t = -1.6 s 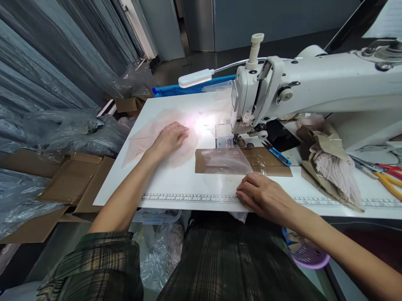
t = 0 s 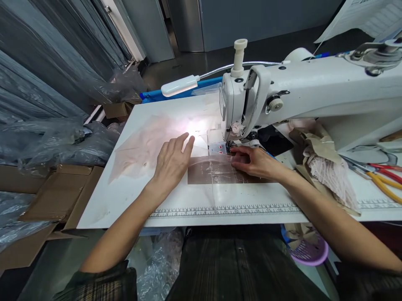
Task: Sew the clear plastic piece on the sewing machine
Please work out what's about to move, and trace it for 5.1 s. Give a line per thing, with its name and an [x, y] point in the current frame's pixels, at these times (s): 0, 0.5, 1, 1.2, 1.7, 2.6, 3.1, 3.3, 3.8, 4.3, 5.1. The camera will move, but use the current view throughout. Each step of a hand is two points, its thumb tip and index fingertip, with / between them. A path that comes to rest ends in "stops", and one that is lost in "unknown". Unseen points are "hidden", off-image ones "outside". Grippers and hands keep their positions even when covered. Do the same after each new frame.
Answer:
clear pinkish plastic piece: [217, 184] [223, 182] [225, 188] [225, 187] [220, 182] [210, 180] [211, 170] [212, 167] [216, 167] stops
left hand: [186, 152]/[194, 140] [226, 173]/[221, 167] [227, 181]/[229, 168] [226, 187]/[236, 171] [221, 167]/[224, 164] [212, 153]/[209, 158] [221, 145]/[219, 144] [222, 190]/[220, 182] [223, 187]/[224, 184] stops
right hand: [235, 164]/[229, 153] [243, 162]/[232, 156] [263, 166]/[248, 167] [256, 165]/[242, 168] [251, 164]/[244, 168] [225, 166]/[226, 172] [226, 164]/[226, 160] [230, 164]/[224, 159] [238, 158]/[227, 154] [235, 164]/[225, 159] [242, 167]/[228, 162]

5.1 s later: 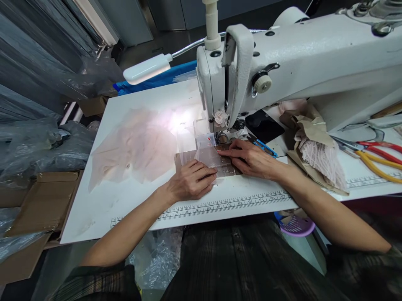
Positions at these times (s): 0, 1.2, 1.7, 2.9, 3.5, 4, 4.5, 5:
clear pinkish plastic piece: [206, 162] [206, 161] [206, 161] [204, 158] [202, 157] [203, 154] [203, 155] [205, 151]
left hand: [215, 183]/[216, 179] [215, 178]/[210, 155] [213, 173]/[210, 154] [213, 159]/[215, 142] [214, 159]/[215, 142] [214, 163]/[216, 154] [214, 158]/[215, 149] [212, 164]/[213, 159]
right hand: [232, 160]/[217, 156] [230, 166]/[216, 165] [230, 166]/[216, 165] [228, 161]/[217, 157] [227, 160]/[217, 157] [228, 161]/[217, 155] [226, 157]/[217, 149] [235, 148]/[227, 139]

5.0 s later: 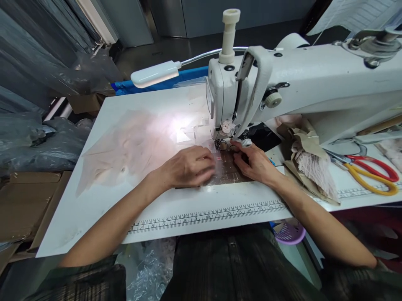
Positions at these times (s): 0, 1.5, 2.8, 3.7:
left hand: [213, 170]/[214, 166] [216, 175]/[217, 174] [216, 187]/[219, 175] [215, 179]/[216, 164]
right hand: [236, 156]/[228, 146] [231, 178]/[217, 178] [231, 169]/[217, 164] [227, 165]/[217, 157]

